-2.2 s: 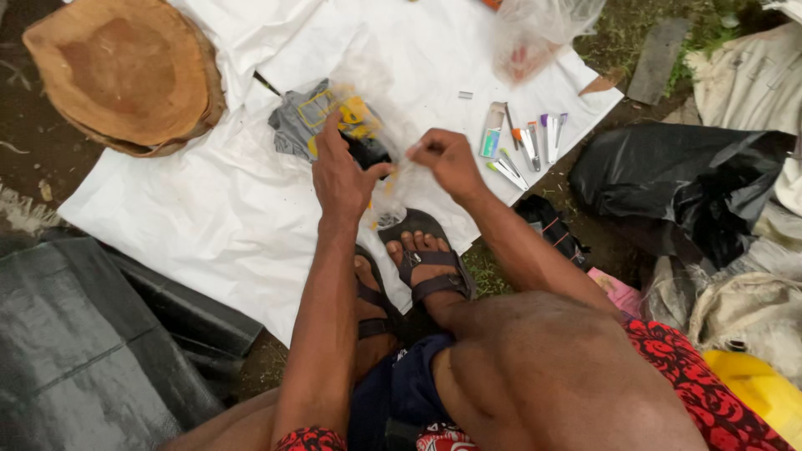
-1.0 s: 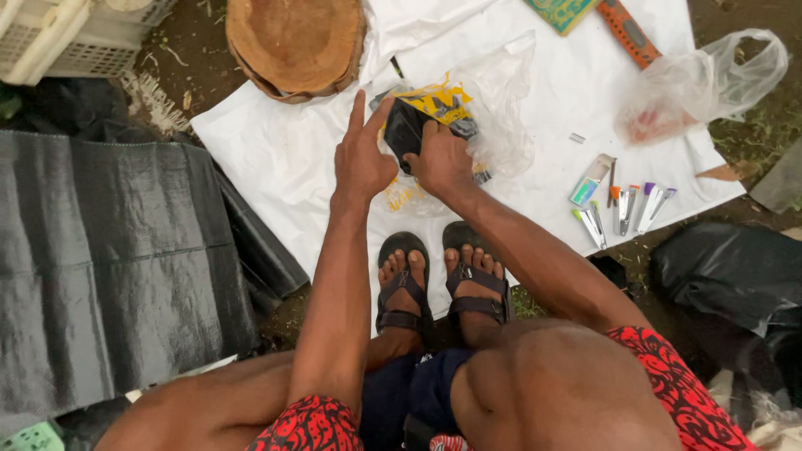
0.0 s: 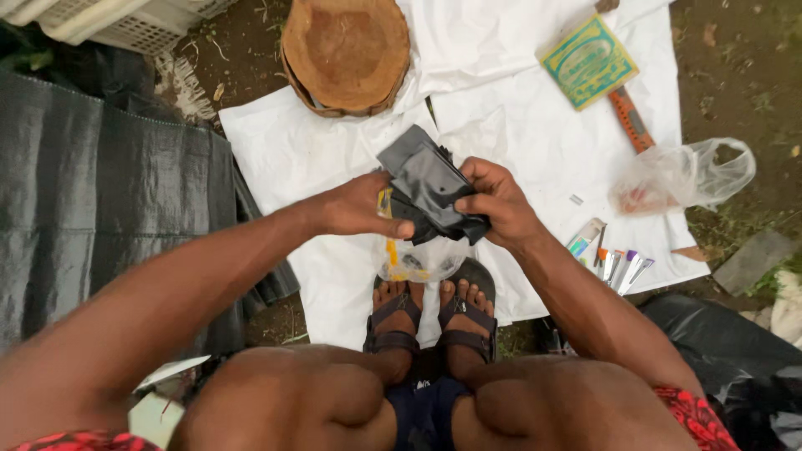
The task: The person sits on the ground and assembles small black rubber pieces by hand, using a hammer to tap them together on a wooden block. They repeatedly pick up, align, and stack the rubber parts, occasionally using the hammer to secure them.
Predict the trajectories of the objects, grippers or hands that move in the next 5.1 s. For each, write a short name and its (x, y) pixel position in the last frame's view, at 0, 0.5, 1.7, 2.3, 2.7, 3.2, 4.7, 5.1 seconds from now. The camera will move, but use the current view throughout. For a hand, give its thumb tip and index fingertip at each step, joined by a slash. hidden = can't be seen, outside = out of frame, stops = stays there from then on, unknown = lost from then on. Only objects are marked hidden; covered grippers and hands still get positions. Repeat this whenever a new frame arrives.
clear plastic bag with yellow print: (416, 244) (423, 230) (423, 230) (400, 243) (433, 211) (443, 187) stops
stack of flat black pieces: (429, 185) (360, 106) (401, 65) (456, 41) (480, 65) (500, 59) (522, 31) (530, 36)
round wooden block: (346, 50) (346, 50) (469, 58) (453, 11) stops
left hand: (406, 231)/(410, 186) (362, 97)/(396, 87) (405, 51)/(413, 56) (448, 21)/(480, 20) (478, 72)/(503, 45) (499, 61)/(505, 50) (521, 42)/(524, 17) (535, 60)/(540, 43)
right hand: (456, 202)/(460, 189) (390, 146)/(385, 134) (515, 80)/(532, 76) (426, 279)/(412, 252) (508, 180)/(501, 193) (533, 194)/(533, 194) (590, 98)/(594, 94) (577, 90)/(582, 68)

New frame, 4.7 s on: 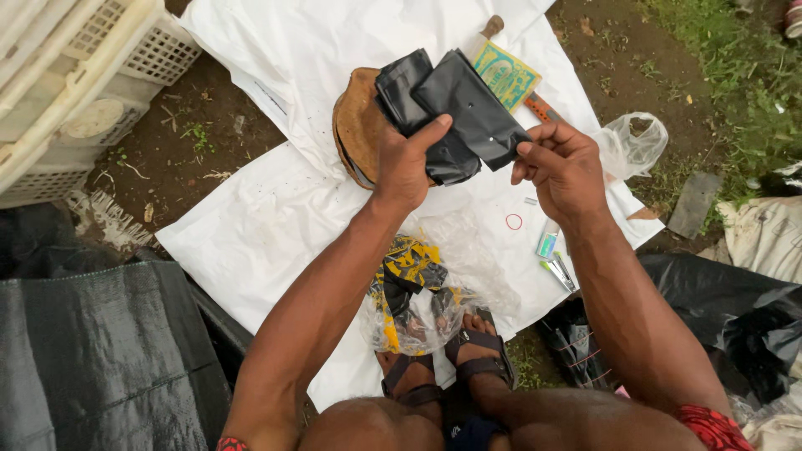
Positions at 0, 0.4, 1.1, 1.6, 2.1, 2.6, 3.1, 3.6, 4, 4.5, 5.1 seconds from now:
stack of flat black pieces: (445, 115) (456, 122) (451, 133) (448, 128) (446, 124) (447, 119) (463, 115) (462, 108) (469, 104) (469, 114) (466, 113)
left hand: (445, 119)/(439, 94) (465, 133)/(463, 114) (444, 121)/(468, 94) (437, 115)/(464, 103) (436, 119)/(462, 95) (438, 127)/(455, 106) (393, 107)/(433, 98) (353, 99)/(428, 77) (395, 124)/(427, 90) (410, 129)/(426, 107) (403, 115)/(427, 120)
right hand: (524, 147)/(527, 142) (512, 148)/(510, 127) (539, 127)/(542, 119) (528, 135)/(535, 121) (526, 138)/(537, 118) (512, 154)/(502, 142) (508, 130)/(502, 132) (510, 129)/(508, 125) (512, 122)/(514, 122) (515, 126)/(512, 128) (506, 125)/(504, 122)

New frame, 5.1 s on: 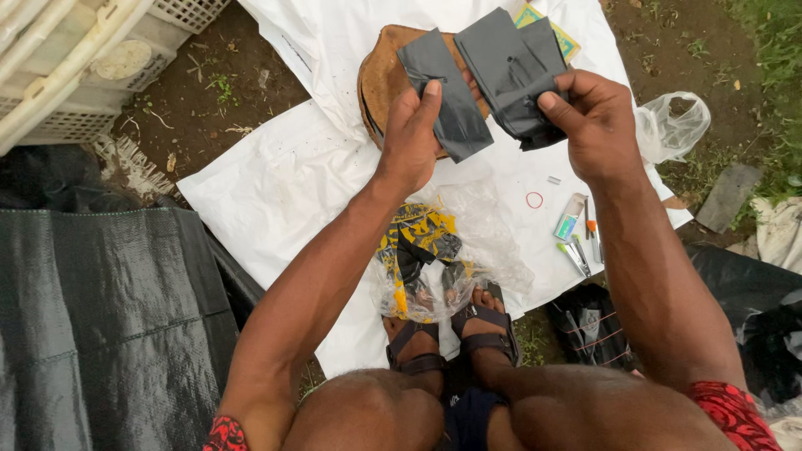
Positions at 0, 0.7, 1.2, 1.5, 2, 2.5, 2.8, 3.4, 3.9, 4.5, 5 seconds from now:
stack of flat black pieces: (501, 81) (444, 81) (450, 77) (451, 83) (458, 72) (466, 86) (464, 85) (455, 74) (462, 83) (471, 93) (502, 71)
flat black piece: hidden (523, 118) (521, 168) stops
left hand: (435, 80)/(460, 87) (437, 82)/(440, 75) (443, 82)/(447, 69) (432, 67)/(450, 55) (452, 78)/(467, 58) (454, 91)/(459, 74) (457, 100)/(455, 86) (459, 96)/(452, 68) (466, 101)/(457, 76) (428, 84)/(447, 85) (403, 72)/(454, 62)
right hand: (542, 97)/(540, 93) (512, 130)/(512, 127) (504, 120)/(508, 111) (498, 123)/(511, 108) (520, 129)/(527, 100) (519, 100)/(518, 103) (524, 98)/(524, 86) (496, 139)/(510, 104) (503, 102)/(499, 94) (501, 105)/(503, 91) (541, 75)/(543, 55)

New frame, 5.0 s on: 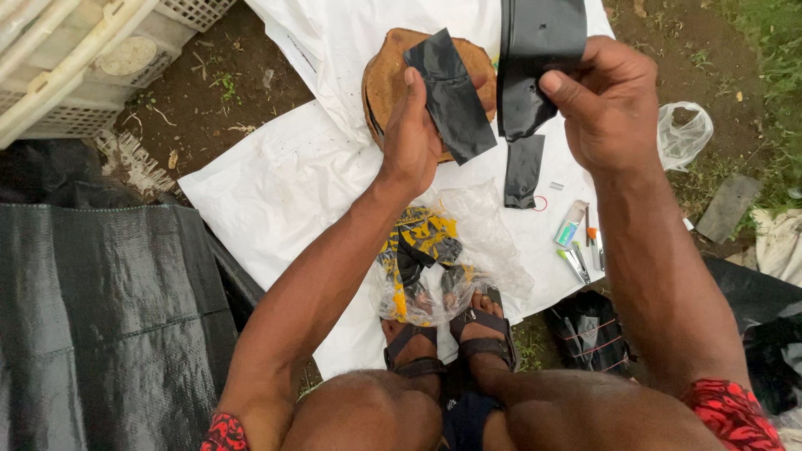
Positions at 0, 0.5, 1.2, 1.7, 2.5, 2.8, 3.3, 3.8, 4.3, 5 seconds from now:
stack of flat black pieces: (508, 75) (457, 100) (448, 96) (447, 77) (456, 92) (446, 88) (448, 87) (452, 87) (460, 79) (451, 80)
left hand: (409, 74)/(460, 65) (446, 87)/(465, 78) (435, 89)/(449, 83) (430, 87)/(457, 93) (444, 119)/(457, 94) (449, 122)/(463, 78) (460, 120)/(471, 78) (467, 110)/(462, 90) (464, 116)/(465, 93) (444, 105)/(452, 78)
right hand: (547, 80)/(549, 60) (476, 126)/(480, 111) (492, 118)/(475, 119) (493, 131)/(484, 111) (517, 97)/(521, 98) (552, 86)/(557, 74) (581, 74)/(564, 60) (507, 112)/(506, 98) (503, 108)/(490, 108) (506, 104)/(499, 101)

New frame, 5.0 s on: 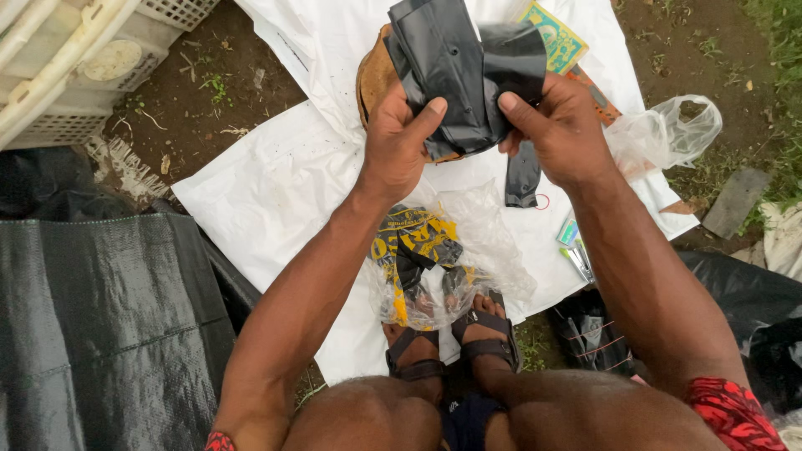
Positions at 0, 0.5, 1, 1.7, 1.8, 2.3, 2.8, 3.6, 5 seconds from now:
stack of flat black pieces: (449, 75) (436, 76) (440, 80) (428, 81) (426, 80) (430, 84) (424, 87) (411, 101) (440, 121)
left hand: (441, 103)/(450, 73) (437, 104)/(439, 70) (417, 90)/(442, 78) (422, 96)/(430, 78) (421, 97)/(429, 79) (397, 90)/(428, 79) (391, 96)/(414, 95) (410, 99)/(429, 84) (432, 149)/(401, 85)
right hand: (507, 101)/(499, 97) (552, 66)/(538, 59) (480, 107)/(485, 78) (475, 127)/(472, 102) (474, 107)/(469, 119) (481, 103)/(470, 110) (468, 118)/(462, 132) (446, 141)/(441, 129) (461, 155)/(470, 82)

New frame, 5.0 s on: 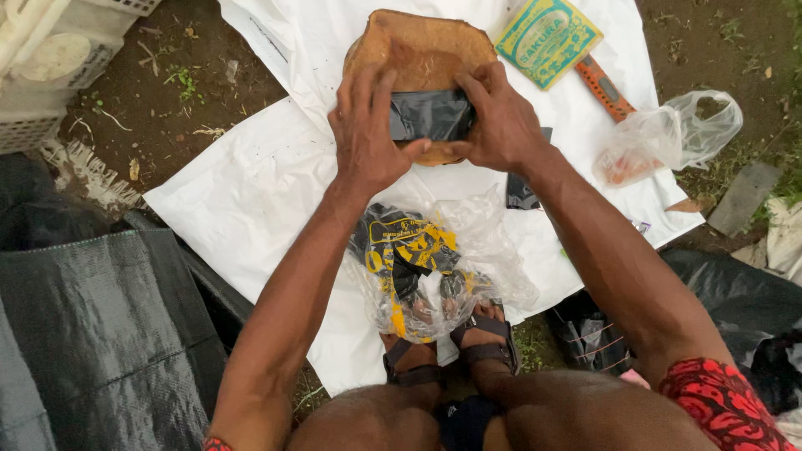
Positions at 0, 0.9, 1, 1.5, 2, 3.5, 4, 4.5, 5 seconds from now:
stack of flat black pieces: (431, 116) (448, 104) (450, 109) (429, 105) (416, 107) (417, 108) (414, 109) stops
claw hammer with orange handle: (597, 80) (597, 80) (597, 80) (597, 80) (597, 80) (568, 30) (688, 11) (506, 113) (528, 122)
green and yellow box: (548, 39) (548, 39) (548, 39) (548, 39) (548, 39) (539, 49) (506, 17) stops
small metal punch: hidden hidden (618, 241) (610, 181) (598, 85) (443, 90) (441, 97) stops
left hand: (422, 146)/(389, 79) (439, 140)/(434, 73) (447, 133)/(441, 74) (438, 104)/(441, 85) (447, 111)/(445, 88) (440, 102)/(443, 93) (440, 105)/(440, 99) (437, 107)/(439, 90) (438, 108)/(438, 97)
right hand: (453, 152)/(463, 74) (594, 135)/(595, 130) (600, 168)/(599, 164) (592, 212)/(597, 211) (570, 121)/(571, 119) (579, 68)/(599, 54) (645, 13)/outside (498, 135)/(519, 129) (515, 148)/(515, 136)

